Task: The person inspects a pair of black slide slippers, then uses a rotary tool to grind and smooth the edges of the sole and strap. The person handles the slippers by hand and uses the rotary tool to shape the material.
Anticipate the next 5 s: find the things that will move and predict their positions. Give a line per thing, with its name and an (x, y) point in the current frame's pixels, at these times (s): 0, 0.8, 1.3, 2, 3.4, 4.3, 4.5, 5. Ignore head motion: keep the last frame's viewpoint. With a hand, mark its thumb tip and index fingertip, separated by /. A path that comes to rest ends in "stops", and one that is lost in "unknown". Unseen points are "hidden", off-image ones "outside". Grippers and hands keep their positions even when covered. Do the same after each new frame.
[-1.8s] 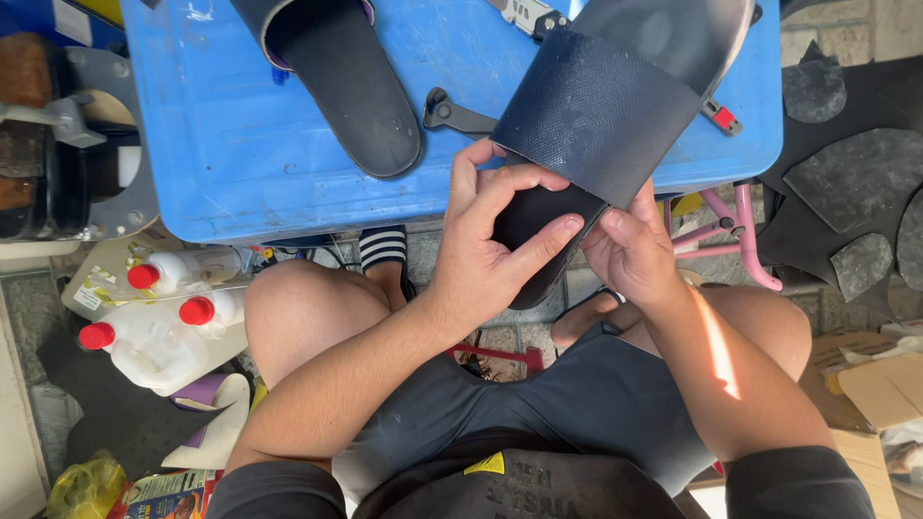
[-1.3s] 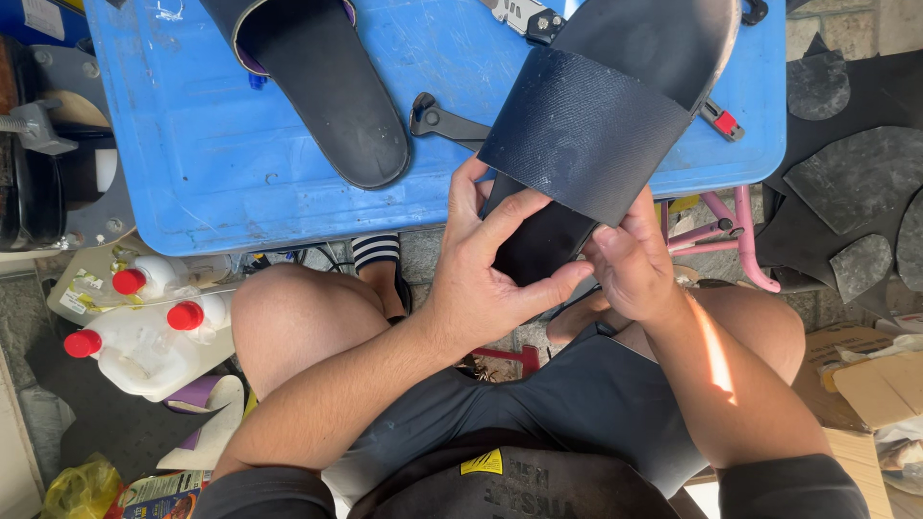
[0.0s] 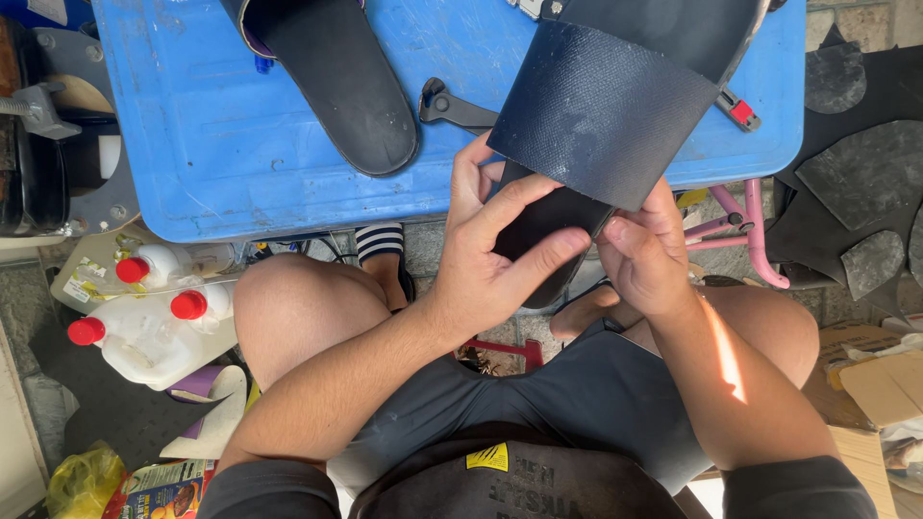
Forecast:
black slide slipper with navy strap: (606, 118) (588, 135) (519, 290) (526, 293) (535, 278) (589, 188) (579, 178) (590, 137)
left hand: (583, 245)/(562, 186) (550, 227)/(471, 140) (481, 277)/(494, 245) (506, 279)/(508, 245) (505, 256)/(509, 212) (531, 265)/(528, 170) (523, 248)/(516, 157) (535, 266)/(524, 158)
right hand: (615, 227)/(609, 162) (579, 236)/(590, 180) (580, 319)/(557, 267) (594, 314)/(565, 259) (608, 288)/(596, 238) (627, 239)/(603, 219) (610, 274)/(579, 213) (617, 226)/(594, 167)

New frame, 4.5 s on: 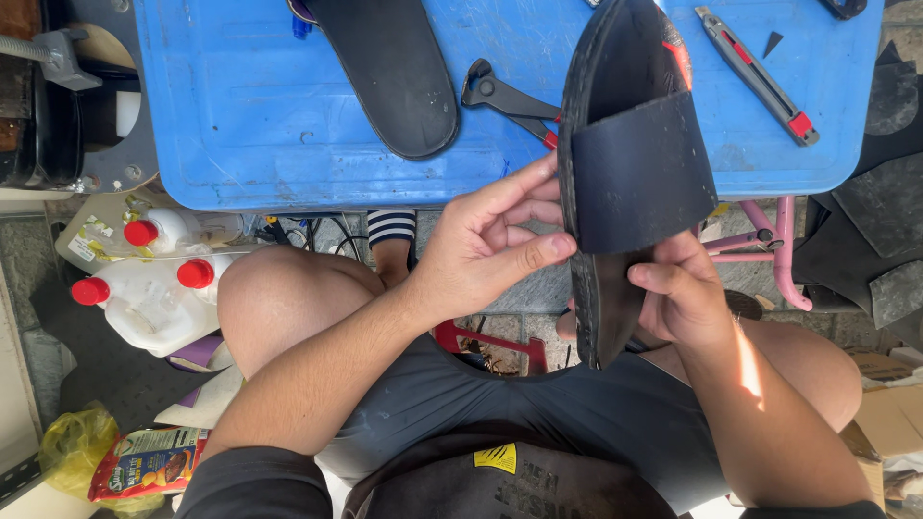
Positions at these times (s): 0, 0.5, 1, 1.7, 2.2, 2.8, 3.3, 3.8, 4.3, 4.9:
black slide slipper with navy strap: (629, 176) (647, 133) (664, 94) (685, 103) (697, 119) (640, 125) (642, 122) (655, 115) (711, 161) (645, 235)
left hand: (563, 246)/(564, 148) (574, 266)/(576, 150) (553, 214)/(567, 142) (569, 257)/(581, 194) (568, 240)/(585, 187) (560, 217)/(554, 149) (581, 257)/(558, 144) (582, 288)/(580, 149) (564, 217)/(555, 172) (547, 237)/(540, 213)
right hand: (647, 280)/(621, 212) (663, 231)/(641, 165) (647, 235)/(673, 123) (636, 243)/(671, 134) (622, 230)/(692, 138) (618, 263)/(662, 147) (625, 261)/(664, 138) (617, 260)/(670, 153) (817, 178)/(777, 153) (732, 240)/(760, 221)

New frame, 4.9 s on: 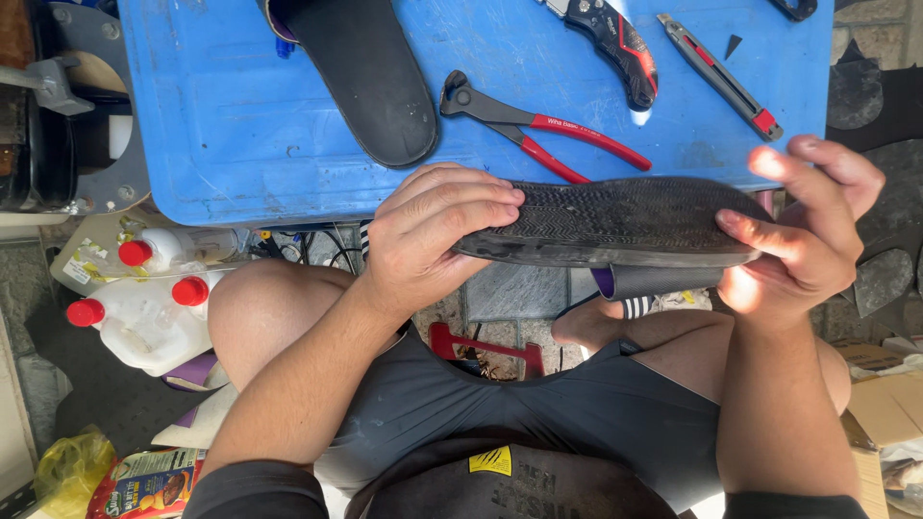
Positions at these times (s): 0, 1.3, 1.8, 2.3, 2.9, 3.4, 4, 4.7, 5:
black slide slipper with navy strap: (617, 231) (734, 181) (661, 121) (523, 168) (523, 183) (516, 188) (519, 207) (515, 215) (537, 180)
left hand: (520, 236)/(510, 212) (553, 281)/(499, 251) (511, 225)/(447, 101) (371, 136)/(375, 82) (375, 152)/(371, 87) (391, 164)/(376, 87) (421, 167)/(395, 78) (436, 173)/(409, 81) (408, 140)/(394, 82)
right hand: (704, 232)/(732, 212) (792, 231)/(836, 185) (633, 295)/(652, 178) (640, 273)/(646, 217) (664, 244)/(655, 222) (686, 262)/(640, 234) (689, 281)/(625, 253) (673, 293)/(614, 265) (661, 264)/(677, 227)

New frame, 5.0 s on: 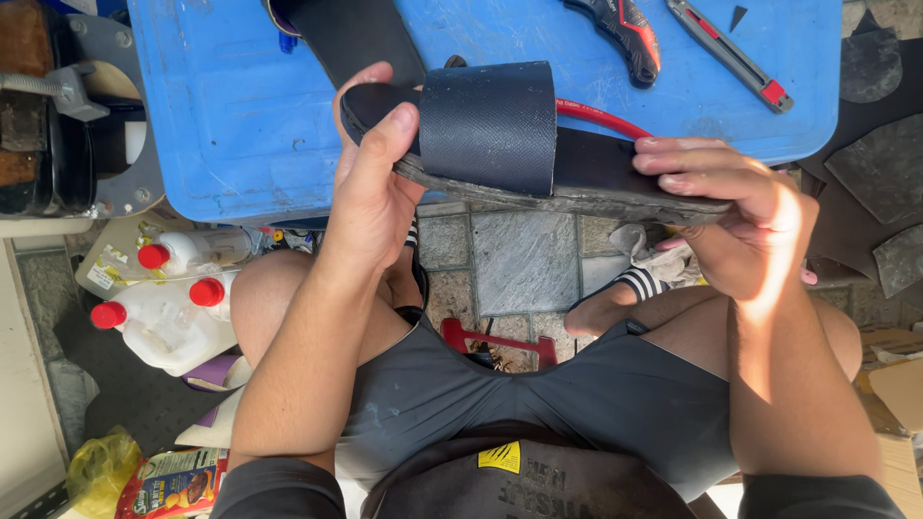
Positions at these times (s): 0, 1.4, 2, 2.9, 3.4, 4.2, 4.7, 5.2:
black slide slipper with navy strap: (526, 151) (598, 126) (678, 145) (573, 163) (585, 129) (542, 140) (582, 236) (570, 237)
left hand: (397, 119)/(381, 67) (534, 253)/(521, 116) (600, 310)/(605, 208) (544, 227)/(559, 230) (518, 208)/(575, 186) (585, 322)/(565, 175) (628, 339)/(618, 190) (584, 306)/(633, 187)
right hand: (655, 227)/(668, 187) (590, 231)/(570, 187) (660, 205)/(597, 216) (667, 241)/(614, 170) (633, 246)/(616, 130) (621, 259)/(617, 151) (741, 208)/(687, 71) (661, 273)/(667, 123)

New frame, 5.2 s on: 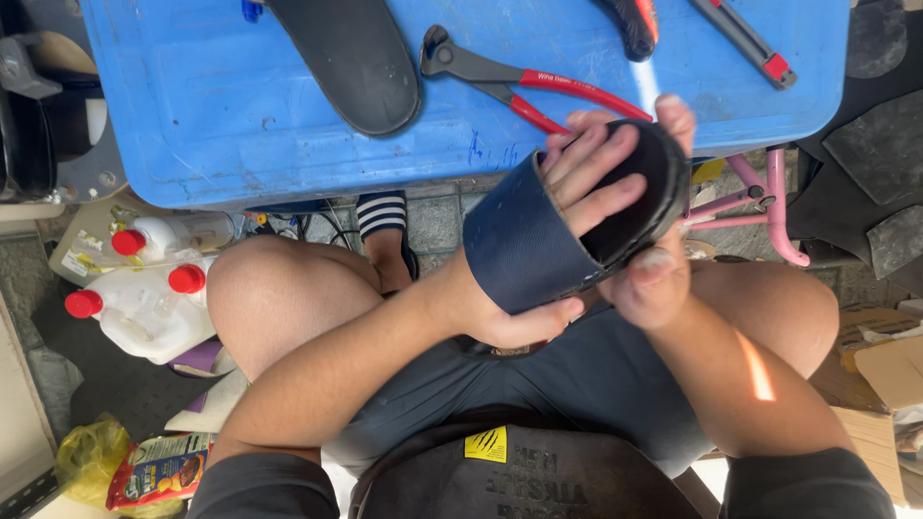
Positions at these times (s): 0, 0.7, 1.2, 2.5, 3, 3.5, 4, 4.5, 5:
black slide slipper with navy strap: (562, 238) (517, 257) (483, 213) (507, 237) (505, 237) (504, 230) (492, 222) (569, 113) (553, 126)
left hand: (576, 308)/(628, 186) (544, 307)/(594, 218) (503, 232)/(563, 179) (545, 284)/(544, 160) (540, 292)/(549, 161) (535, 289)/(541, 157) (521, 282)/(546, 155) (477, 248)/(486, 210) (423, 145)/(388, 90)
right hand: (656, 279)/(664, 119) (599, 251)/(590, 221) (680, 146)/(677, 133) (543, 223)/(577, 125) (541, 208)/(570, 124) (563, 205)/(581, 136) (555, 218)/(572, 92) (710, 113)/(740, 26) (653, 149)/(705, 100)

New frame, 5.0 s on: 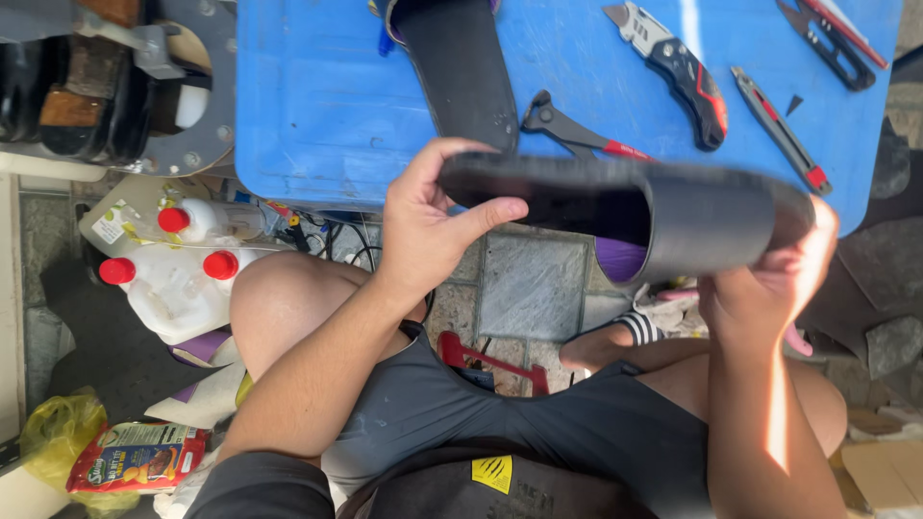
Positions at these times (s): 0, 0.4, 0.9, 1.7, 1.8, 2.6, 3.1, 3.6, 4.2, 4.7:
black slide slipper with navy strap: (632, 209) (624, 237) (624, 236) (688, 141) (704, 144) (578, 213) (551, 190) (554, 187) (546, 189) (537, 191)
left hand: (514, 206)/(494, 155) (517, 217)/(506, 189) (539, 275)/(525, 212) (627, 322)/(597, 270) (636, 339)/(626, 283) (604, 307)/(613, 254) (603, 259)/(597, 204) (592, 252)/(584, 212) (576, 255)/(596, 234) (592, 263)/(600, 215)
right hand: (715, 242)/(767, 209) (691, 226)/(755, 226) (682, 231)/(748, 222) (675, 267)/(724, 163) (708, 256)/(718, 147) (694, 284)/(662, 173) (624, 258)/(656, 228) (630, 248)/(662, 224) (619, 260)/(651, 240) (615, 260)/(643, 238)

